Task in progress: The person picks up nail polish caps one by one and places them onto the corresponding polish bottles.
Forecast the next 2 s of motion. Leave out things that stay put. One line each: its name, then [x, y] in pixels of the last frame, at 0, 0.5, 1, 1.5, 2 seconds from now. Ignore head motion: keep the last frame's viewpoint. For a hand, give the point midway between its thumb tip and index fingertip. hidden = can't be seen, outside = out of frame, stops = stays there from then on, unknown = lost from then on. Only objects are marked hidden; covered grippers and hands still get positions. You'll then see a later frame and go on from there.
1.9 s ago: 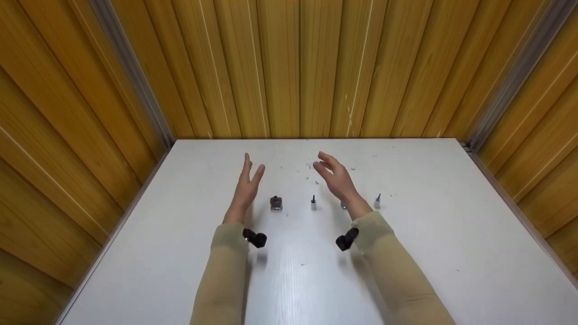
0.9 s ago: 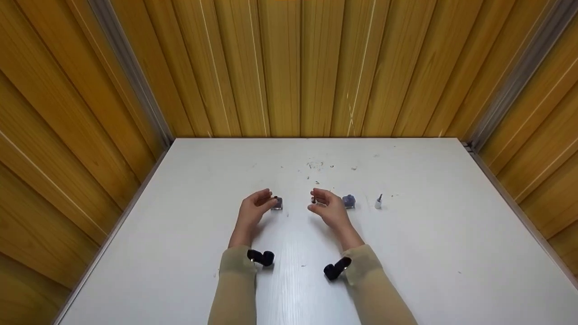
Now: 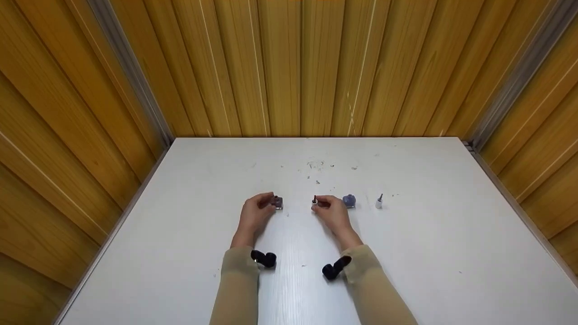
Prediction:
dark mauve nail polish bottle: [277, 203] [277, 203] [280, 203] [289, 202] [295, 205]
left hand: [278, 203] [278, 205] [282, 206] [292, 206] [298, 207]

